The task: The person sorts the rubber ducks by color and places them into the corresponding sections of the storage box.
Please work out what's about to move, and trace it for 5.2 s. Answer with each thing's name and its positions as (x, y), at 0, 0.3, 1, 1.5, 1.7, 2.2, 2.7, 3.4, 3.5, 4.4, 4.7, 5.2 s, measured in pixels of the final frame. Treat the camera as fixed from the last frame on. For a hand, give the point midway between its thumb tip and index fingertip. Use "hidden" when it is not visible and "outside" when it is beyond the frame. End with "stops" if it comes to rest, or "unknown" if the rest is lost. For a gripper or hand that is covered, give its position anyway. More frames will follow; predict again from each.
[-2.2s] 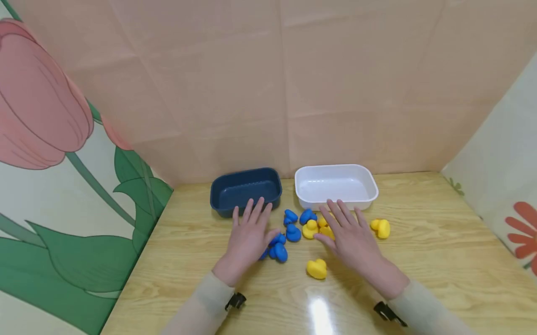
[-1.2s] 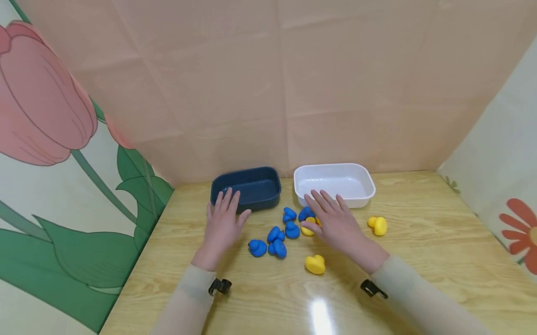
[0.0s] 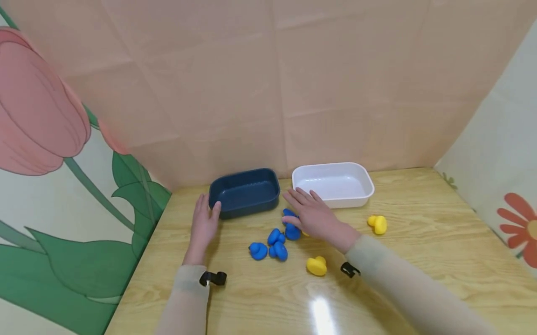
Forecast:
dark blue plastic tray: (244, 193) (244, 193) (245, 193) (251, 192) (253, 192) (262, 190) (267, 189) stops
white plastic tray: (333, 184) (333, 184) (333, 184) (334, 184) (336, 184) (344, 183) stops
right hand: (294, 207) (288, 206) (285, 205) (289, 206) (293, 206) (302, 205) (308, 205) (309, 204) (308, 204) (313, 210) stops

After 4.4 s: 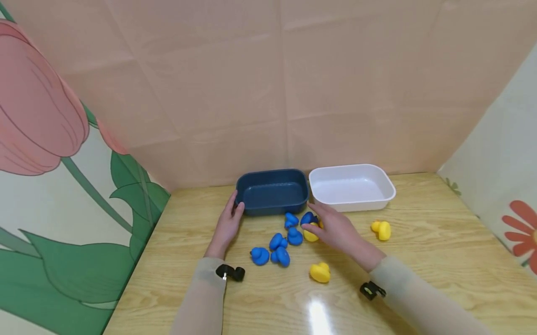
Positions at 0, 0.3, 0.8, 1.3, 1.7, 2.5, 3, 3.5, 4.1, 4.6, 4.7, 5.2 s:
blue rubber duck: (309, 219) (309, 219) (309, 219) (307, 220) (306, 220) (306, 215) (302, 209) (297, 198) (290, 185) (286, 180) stops
right hand: (316, 214) (316, 216) (315, 218) (314, 220) (314, 221) (313, 217) (310, 210) (305, 198) (299, 184) (295, 180) stops

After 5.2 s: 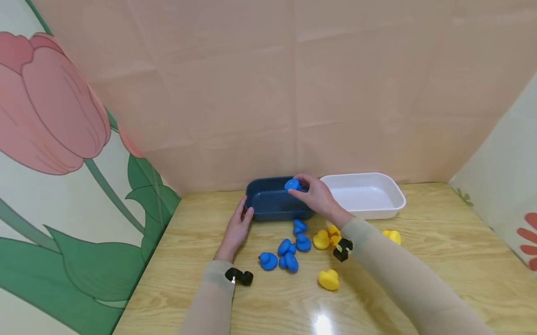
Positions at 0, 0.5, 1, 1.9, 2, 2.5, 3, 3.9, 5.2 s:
right hand: (300, 186) (299, 187) (299, 189) (302, 189) (302, 189) (303, 194) (302, 205) (309, 227) (310, 241)

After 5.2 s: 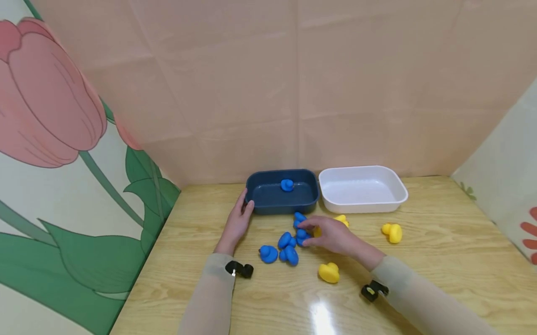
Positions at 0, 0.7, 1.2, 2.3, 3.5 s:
blue rubber duck: (303, 238) (303, 238) (303, 238) (304, 223) (299, 190)
right hand: (310, 235) (310, 238) (310, 239) (313, 223) (309, 192)

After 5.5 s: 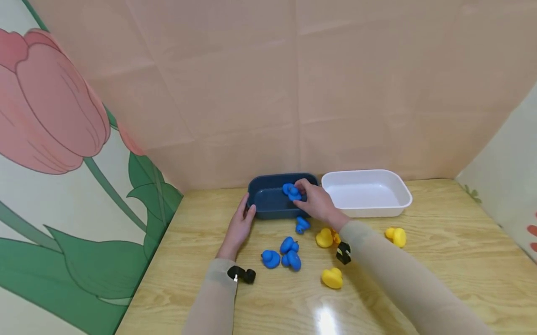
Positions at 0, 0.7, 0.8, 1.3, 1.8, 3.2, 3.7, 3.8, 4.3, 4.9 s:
right hand: (304, 194) (304, 193) (304, 193) (307, 195) (307, 205) (310, 227) stops

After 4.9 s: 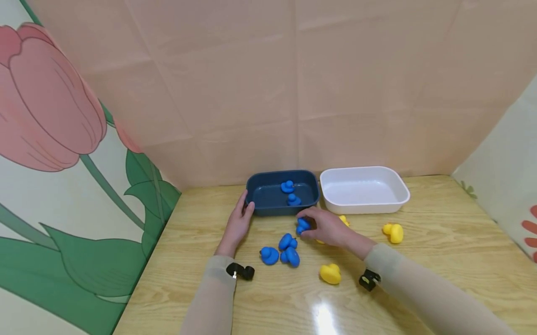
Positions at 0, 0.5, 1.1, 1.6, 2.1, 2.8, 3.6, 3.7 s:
blue rubber duck: (303, 225) (303, 222) (300, 213) (300, 198) (300, 189) stops
right hand: (309, 226) (309, 223) (307, 213) (307, 199) (306, 189) (307, 184) stops

